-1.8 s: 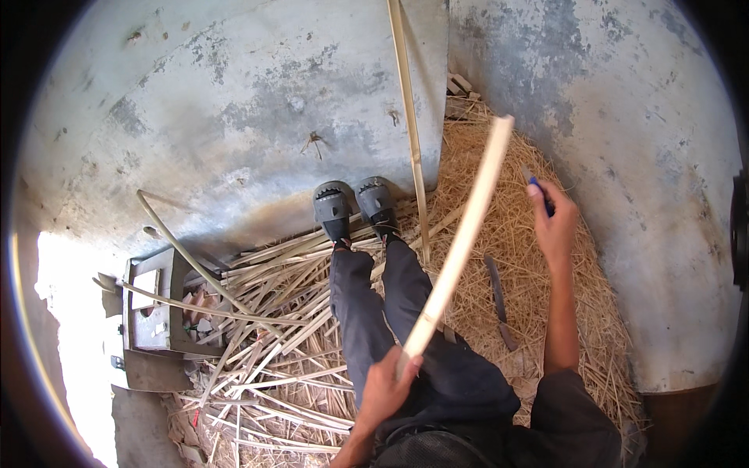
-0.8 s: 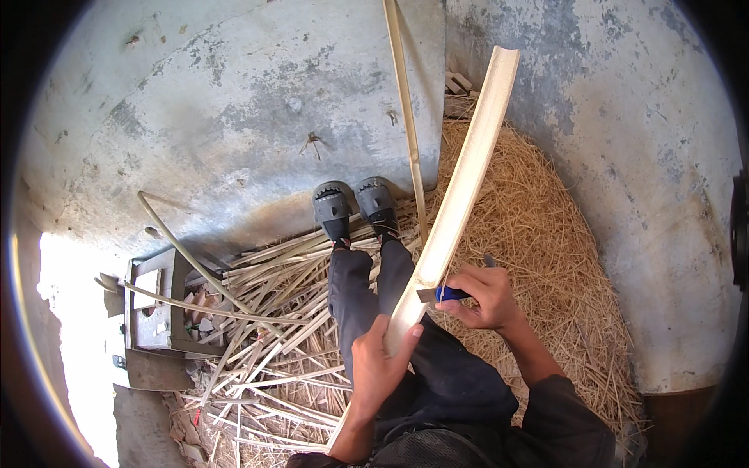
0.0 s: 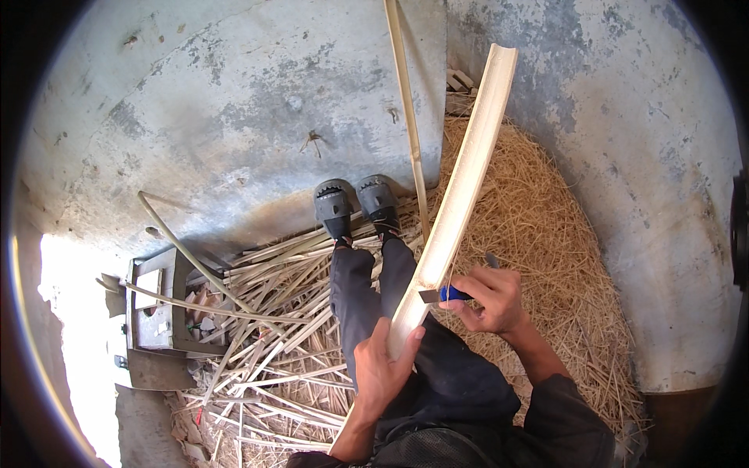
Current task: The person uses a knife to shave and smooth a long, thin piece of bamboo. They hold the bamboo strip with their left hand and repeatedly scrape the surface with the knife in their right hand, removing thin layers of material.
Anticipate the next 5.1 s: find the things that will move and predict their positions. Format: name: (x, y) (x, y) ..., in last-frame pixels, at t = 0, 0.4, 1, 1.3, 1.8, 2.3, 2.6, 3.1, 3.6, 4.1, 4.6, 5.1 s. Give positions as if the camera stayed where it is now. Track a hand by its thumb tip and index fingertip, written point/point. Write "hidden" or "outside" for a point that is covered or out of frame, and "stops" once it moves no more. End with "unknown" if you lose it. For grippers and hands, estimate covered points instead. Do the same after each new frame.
wide split bamboo strip: (439, 248) (458, 280) (430, 247) (430, 246) (431, 250) (434, 257) (431, 276) (440, 259) (431, 276) (402, 294) (421, 259) (428, 257)
blue-handled knife: (451, 294) (542, 192) (456, 294) (444, 294) (447, 292) (450, 290) (481, 251) (481, 255) (481, 235) (523, 218) (486, 252) (436, 304)
left hand: (420, 328)/(394, 341) (423, 360)/(402, 369) (411, 335)/(392, 352) (412, 331)/(388, 348) (413, 335)/(387, 352) (414, 341)/(389, 356) (415, 356)/(391, 360) (427, 315)/(406, 297) (419, 332)/(398, 315) (389, 342)/(390, 336) (405, 312)/(412, 303) (429, 307)/(419, 297)
right hand: (440, 303)/(453, 284) (530, 187)/(527, 192) (442, 307)/(449, 289) (433, 307)/(442, 287) (437, 303)/(448, 281) (445, 294)/(457, 276) (469, 258)/(478, 247) (466, 261)/(478, 249) (473, 236)/(483, 223) (519, 223)/(531, 227) (478, 260)/(480, 248) (430, 316)/(438, 295)

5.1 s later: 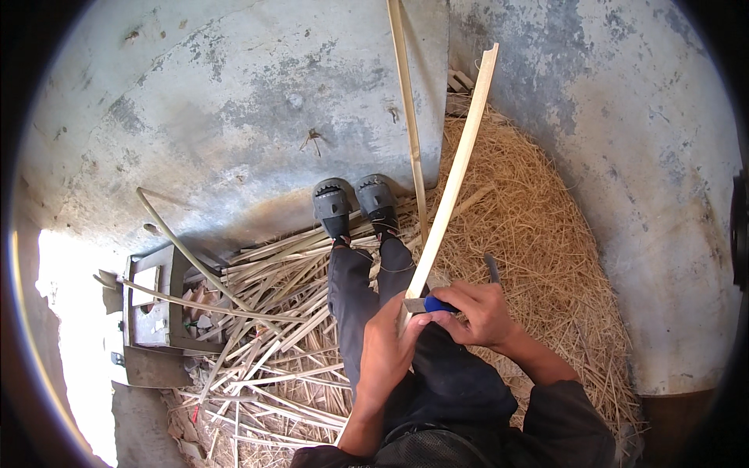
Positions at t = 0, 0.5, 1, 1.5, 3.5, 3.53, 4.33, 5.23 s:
wide split bamboo strip: (427, 257) (422, 262) (418, 269) (430, 301) (421, 259) (421, 259) (419, 313) (417, 269)
blue-handled knife: (434, 304) (434, 294) (432, 297) (509, 199) (429, 299) (428, 300) (513, 176) (428, 305)
left hand: (427, 308)/(417, 297) (418, 306)/(406, 304) (414, 312)/(400, 313) (416, 342)/(402, 347) (421, 304)/(396, 315) (421, 304)/(396, 315) (404, 353)/(387, 362) (425, 310)/(395, 317)
right hand: (428, 316)/(436, 296) (428, 305)/(435, 286) (427, 307)/(435, 288) (502, 202)/(505, 197) (424, 310)/(428, 289) (426, 307)/(430, 288) (505, 176)/(506, 175) (423, 314)/(429, 296)

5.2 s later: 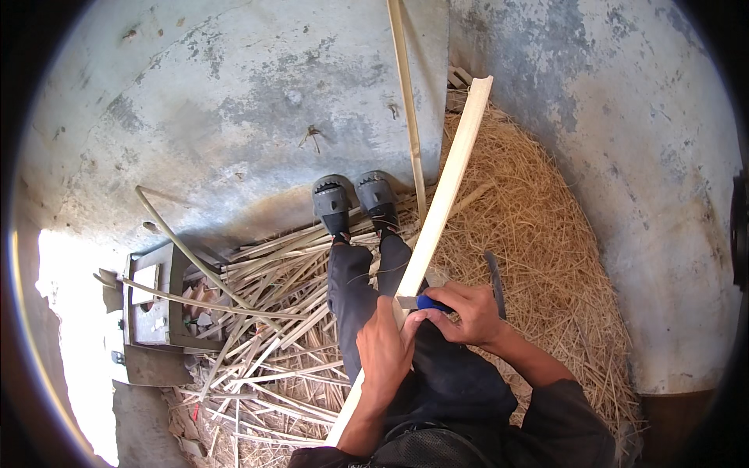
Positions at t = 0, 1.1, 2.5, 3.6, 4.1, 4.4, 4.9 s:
wide split bamboo strip: (417, 267) (406, 313) (410, 255) (425, 259) (420, 267) (423, 297) (414, 293)
blue-handled knife: (427, 303) (521, 155) (424, 305) (438, 299) (440, 294) (495, 220) (482, 223)
left hand: (425, 308)/(395, 315) (395, 352)/(378, 361) (408, 307)/(388, 296) (416, 313)/(400, 299) (409, 320)/(393, 309) (411, 341)/(394, 334) (406, 335)/(384, 350)
right hand: (422, 312)/(429, 294) (511, 153)/(513, 153) (417, 315)/(421, 296) (431, 307)/(439, 288) (432, 304)/(441, 285) (474, 235)/(480, 223) (470, 231)/(477, 216)

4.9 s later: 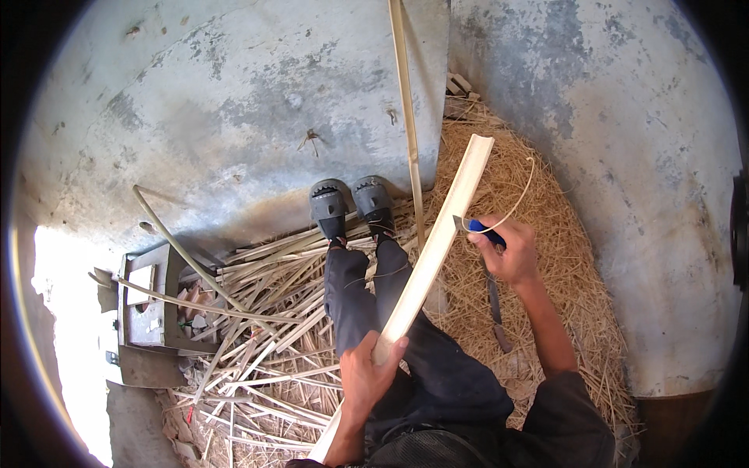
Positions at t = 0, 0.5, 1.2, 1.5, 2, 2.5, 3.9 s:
wide split bamboo strip: (412, 297) (395, 311) (417, 264) (411, 269) (413, 273) (413, 307) (440, 268)
blue-handled knife: (481, 228) (529, 192) (422, 308) (418, 302) (422, 301) (491, 205) (476, 248)
left hand: (405, 339)/(382, 353) (381, 350)/(369, 367) (413, 313)/(402, 313) (406, 311)/(395, 319) (403, 316)/(390, 327) (400, 349)/(384, 363) (393, 311)/(424, 363)
right hand: (469, 236)/(475, 222) (520, 184)/(529, 186) (417, 318)/(424, 298) (415, 314)/(420, 294) (420, 306)/(427, 289) (481, 207)/(486, 197) (457, 262)/(440, 235)

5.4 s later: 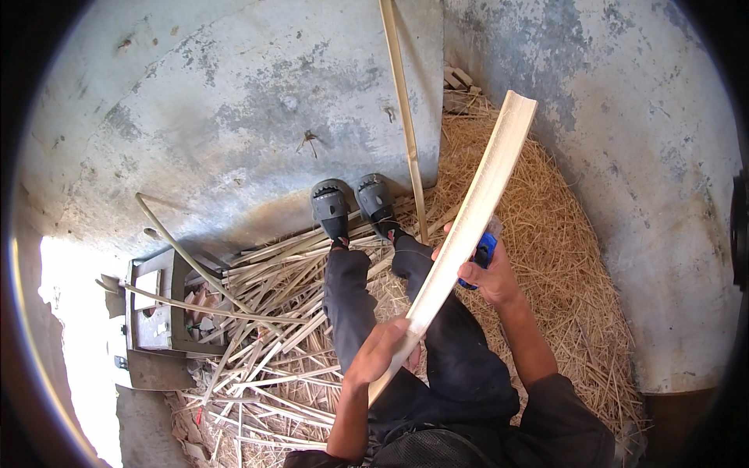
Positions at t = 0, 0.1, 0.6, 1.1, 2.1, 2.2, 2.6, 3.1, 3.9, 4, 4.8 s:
wide split bamboo strip: (447, 267) (445, 264) (426, 255) (420, 256) (415, 266) (412, 268) (413, 290) (403, 298) (409, 317) (420, 332) (404, 269)
blue-handled knife: (483, 249) (483, 248) (439, 303) (429, 309) (428, 306) (425, 307) (454, 262) (447, 260) (479, 208) (526, 176) (489, 244)
left hand: (402, 319)/(421, 336) (414, 324)/(424, 332) (418, 316)/(402, 317) (421, 313)/(405, 313) (411, 317)/(405, 320) (410, 318)/(404, 322) (407, 337)/(402, 348) (400, 349)/(392, 360) (400, 370)/(389, 388) (401, 384)/(390, 400) (399, 320)/(393, 338)
right hand: (457, 270)/(448, 223) (454, 267)/(447, 225) (431, 314)/(439, 294) (422, 319)/(429, 298) (420, 315)/(430, 298) (420, 315)/(430, 297) (440, 275)/(453, 260) (436, 271)/(449, 255) (474, 205)/(481, 197) (508, 174)/(512, 176) (464, 251)/(454, 235)

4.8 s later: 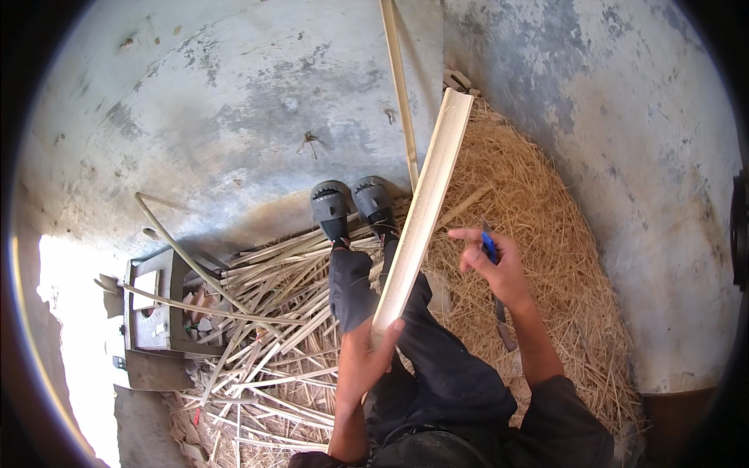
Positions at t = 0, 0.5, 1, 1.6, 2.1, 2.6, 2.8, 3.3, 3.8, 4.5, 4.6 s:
wide split bamboo strip: (405, 269) (421, 270) (410, 257) (410, 257) (423, 286) (417, 291) (411, 299) (388, 323) (410, 269) stops
blue-handled knife: (489, 245) (472, 245) (428, 304) (423, 305) (482, 224) (477, 234) (477, 230) (518, 220) (460, 277) (424, 313) (423, 313)
left hand: (400, 320)/(394, 338) (409, 321)/(400, 323) (410, 315)/(391, 317) (412, 310)/(397, 312) (413, 338)/(404, 343) (407, 339)/(395, 340) (404, 347)/(390, 348) (380, 366)/(372, 376) (404, 321)/(396, 316) (416, 316)/(409, 318) (415, 318)/(409, 320)
right hand: (464, 251)/(455, 235) (439, 256)/(438, 246) (420, 316)/(428, 296) (418, 314)/(424, 296) (468, 232)/(477, 221) (464, 242)/(473, 229) (469, 233)/(476, 221) (511, 218)/(525, 220) (452, 284)/(458, 266) (418, 320)/(427, 302) (418, 321)/(427, 302)

